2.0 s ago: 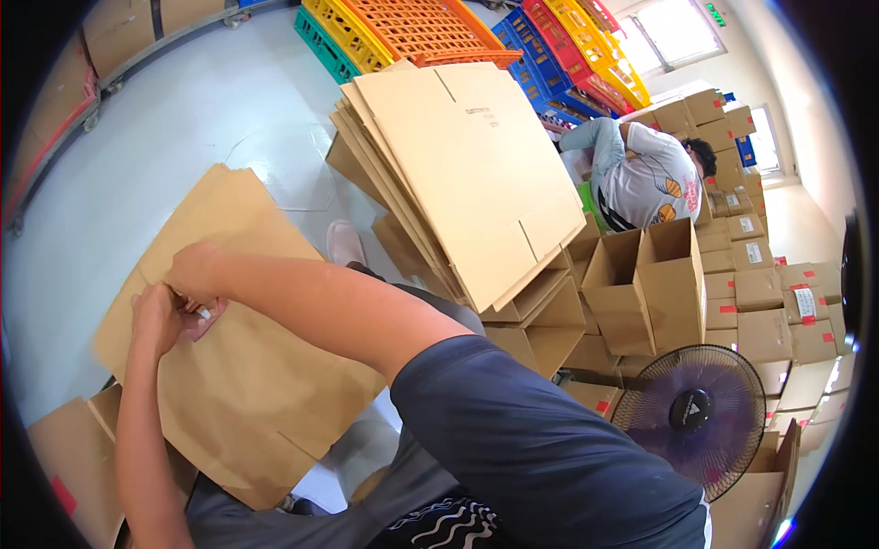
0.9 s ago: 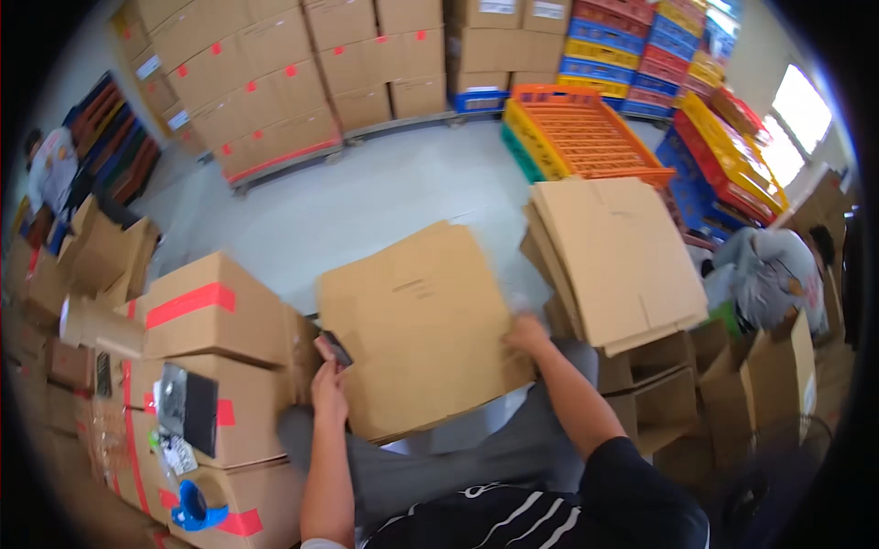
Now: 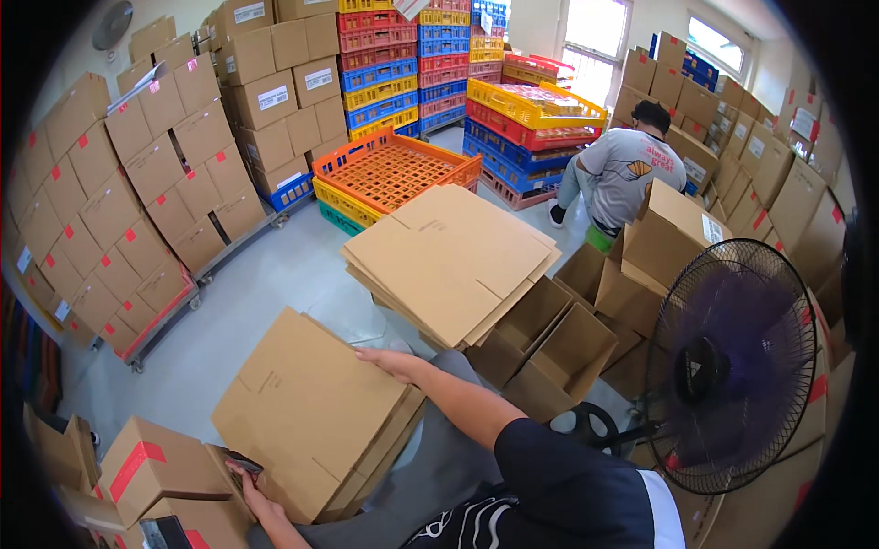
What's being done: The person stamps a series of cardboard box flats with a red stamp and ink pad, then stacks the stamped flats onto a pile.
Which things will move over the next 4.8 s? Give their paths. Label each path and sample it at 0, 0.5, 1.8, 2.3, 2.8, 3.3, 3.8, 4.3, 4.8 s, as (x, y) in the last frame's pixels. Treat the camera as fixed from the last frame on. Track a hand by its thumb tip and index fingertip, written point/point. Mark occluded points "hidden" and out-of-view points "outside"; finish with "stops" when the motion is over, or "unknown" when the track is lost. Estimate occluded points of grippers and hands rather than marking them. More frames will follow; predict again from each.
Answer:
red wooden rubber stamp: (243, 463) (236, 461) (255, 451) (286, 434) (323, 440) (185, 489) (190, 544) outside outside
flattened cardboard box: (310, 409) (304, 390) (456, 223) (442, 253) stops
left hand: (239, 467)/(245, 461) (234, 468)/(240, 462) (259, 461)/(263, 459) (280, 439)/(280, 437) (320, 439)/(315, 435) (265, 432)/(275, 430) (251, 431)/(258, 428) (258, 428)/(266, 429) (265, 418)/(276, 418)
right hand: (356, 351)/(348, 353) (411, 342)/(363, 349) (511, 233)/(507, 232) (468, 265)/(475, 245) (323, 429)/(309, 429) (180, 473)/(169, 475) (183, 524)/(173, 539) (186, 529)/(172, 543) (189, 534)/(174, 548)

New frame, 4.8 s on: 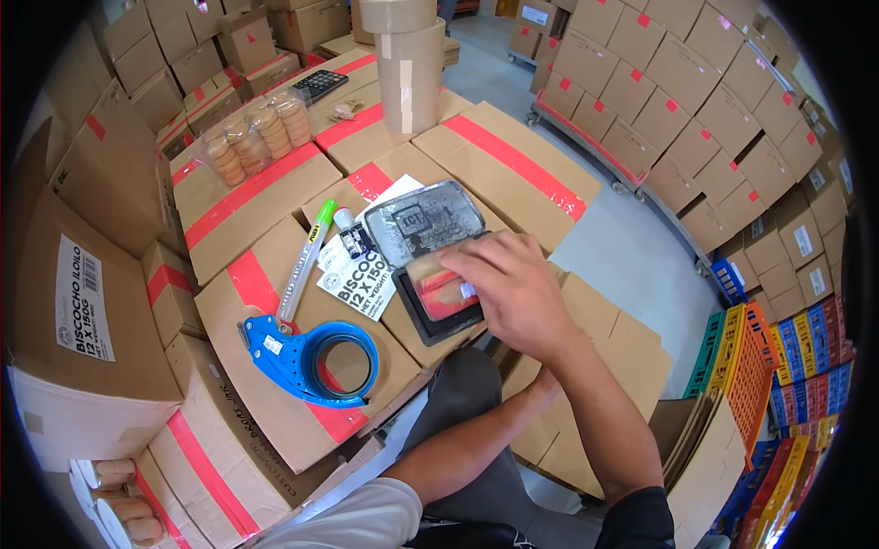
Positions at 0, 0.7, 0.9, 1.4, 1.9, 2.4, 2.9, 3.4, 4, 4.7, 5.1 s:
red wooden rubber stamp: (445, 285) (446, 276) (449, 289) (619, 338) (579, 424) (610, 366) (604, 365) (605, 365) (606, 364) (598, 369) (604, 365)
left hand: (589, 338)/(587, 346) (588, 340)/(586, 348) (587, 338)/(587, 345) (551, 317)/(560, 323) (574, 418)/(578, 405) (601, 364)/(601, 354) (598, 363)/(595, 352) (600, 362)/(596, 352) (601, 365)/(601, 352) (591, 358)/(591, 354) (596, 360)/(599, 350)
right hand: (480, 284)/(448, 258) (482, 281)/(452, 251) (487, 283)/(456, 261) (632, 343)/(634, 312) (590, 427)/(592, 413) (621, 376)/(628, 369) (613, 374)/(620, 368) (613, 374)/(620, 368) (613, 375)/(622, 367) (603, 373)/(610, 368) (610, 368)/(613, 365)

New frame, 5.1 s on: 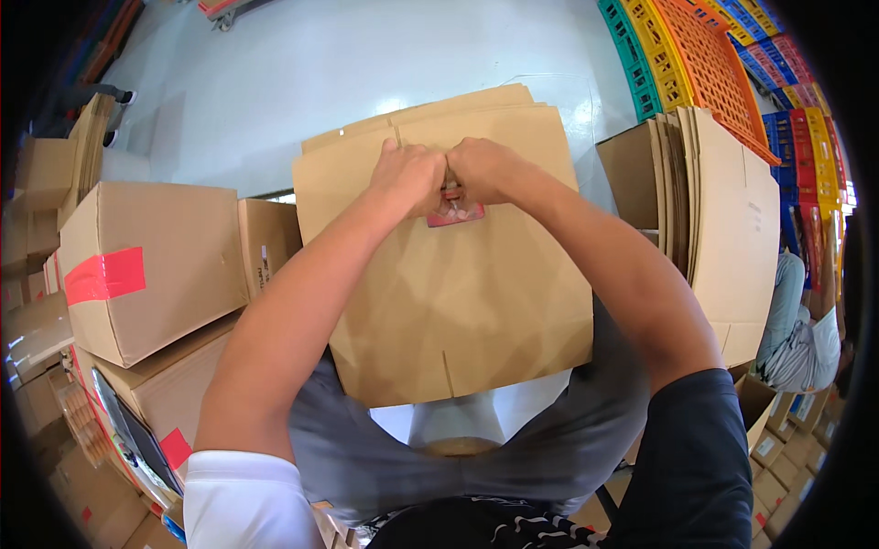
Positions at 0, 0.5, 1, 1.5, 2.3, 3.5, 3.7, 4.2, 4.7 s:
red wooden rubber stamp: (453, 202) (450, 203) (326, 271) (324, 271) (294, 262) (272, 275) (291, 278) (303, 274) (310, 258)
flattened cardboard box: (444, 250) (444, 250) (447, 231) (447, 244) (447, 191) (405, 166) (426, 158) (583, 156) (765, 236)
left hand: (436, 205)/(428, 192) (442, 199)/(434, 200) (315, 279)/(329, 263) (317, 275)/(330, 261) (283, 269)/(304, 250) (261, 283)/(283, 259) (280, 286)/(304, 261) (294, 286)/(307, 266) (297, 274)/(313, 269)
right hand: (467, 197)/(468, 188) (461, 196)/(464, 190) (553, 265)/(574, 253) (543, 258)/(561, 249) (611, 259)/(608, 252) (438, 366)/(438, 343) (461, 339)/(452, 329) (616, 291)/(607, 272) (738, 300)/(735, 286)

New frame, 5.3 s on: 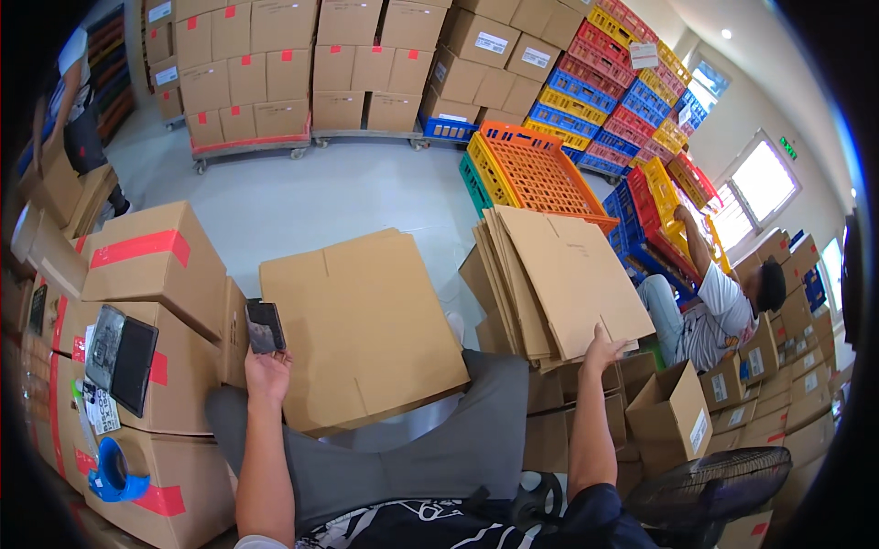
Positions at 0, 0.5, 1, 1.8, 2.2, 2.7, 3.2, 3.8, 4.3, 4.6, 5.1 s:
red wooden rubber stamp: (265, 328) (346, 374) (346, 335) (140, 365) (140, 368) (141, 376) (140, 378) (136, 382) (239, 258) (343, 342) (366, 344)
flattened cardboard box: (573, 277) (556, 270) stops
left hand: (253, 335)/(265, 331) (347, 365)/(340, 370) (304, 316)/(315, 318) (269, 310)/(285, 315) (267, 308)/(283, 313) (262, 302)/(277, 301) (262, 295)/(276, 295) (267, 301)/(280, 300) (274, 314)/(288, 317) (298, 319)/(313, 315) (354, 345)/(348, 339)
right hand: (603, 326)/(625, 330) (420, 340)/(417, 327) (358, 326)/(364, 320) (140, 348)/(127, 341) (143, 346)/(126, 355) (148, 350)/(126, 363) (148, 354)/(126, 365) (144, 360)/(122, 371) (242, 264)/(238, 221) (350, 333)/(338, 324) (378, 337)/(378, 319)

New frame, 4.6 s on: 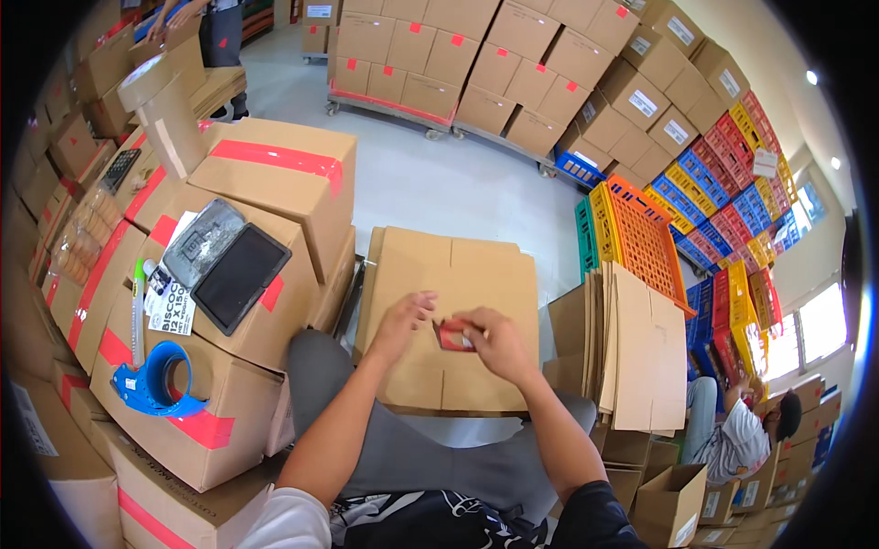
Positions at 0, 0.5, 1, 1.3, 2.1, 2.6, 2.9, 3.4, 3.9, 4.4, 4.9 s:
red wooden rubber stamp: (459, 335) (467, 343) (461, 287) (459, 292) stops
left hand: (423, 297)/(434, 298) (457, 340)/(452, 332) (455, 287)/(446, 279) (452, 291)/(442, 284) (450, 294)/(442, 284) (452, 294)/(446, 283) (458, 296)/(461, 282) (448, 290)/(448, 286) (448, 298)/(447, 287) stops
right hand: (469, 329)/(460, 316) (481, 340)/(486, 324) (472, 289)/(482, 278) (467, 296)/(481, 285) (467, 296)/(481, 284) (467, 298)/(480, 284) (468, 297)/(481, 284) (467, 308)/(470, 292) (464, 305)/(468, 299) (467, 311)/(470, 300) (468, 298)/(469, 295)

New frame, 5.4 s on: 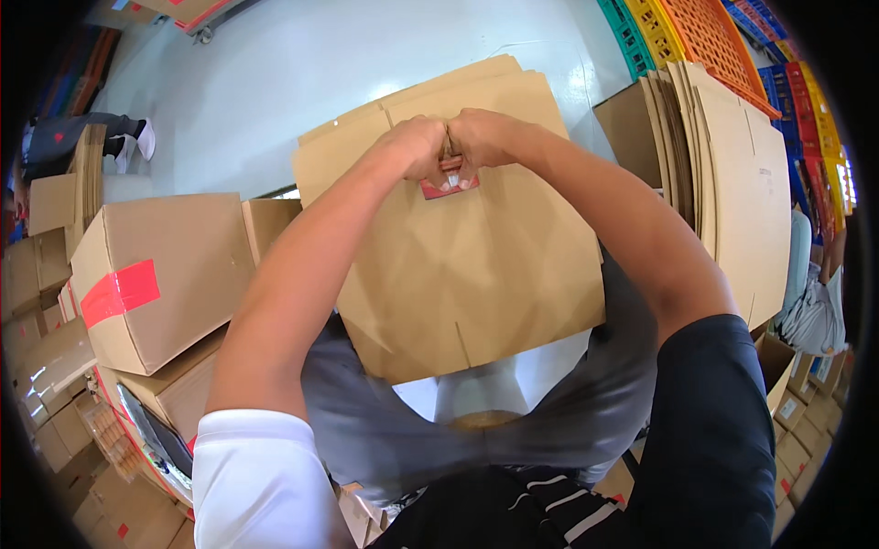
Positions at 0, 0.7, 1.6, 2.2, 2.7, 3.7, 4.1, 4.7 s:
red wooden rubber stamp: (449, 172) (302, 249) (346, 242) (317, 244) (287, 253) (348, 249) (451, 301) (301, 286)
flattened cardboard box: (449, 224) (450, 213) (457, 222) (452, 178) (483, 118) (757, 233) (758, 241) (758, 241)
left hand: (435, 187)/(432, 167) (297, 268)/(304, 251) (336, 247)/(351, 247) (305, 259)/(323, 241) (278, 274)/(284, 260) (332, 266)/(350, 257) (442, 305)/(431, 290) (336, 242)/(347, 235)
right hand: (469, 180)/(458, 164) (559, 233)/(573, 220) (566, 221)/(582, 207) (471, 374)/(453, 344) (449, 331)/(448, 296) (722, 287)/(754, 277) (518, 316)/(504, 290) (314, 281)/(293, 260)

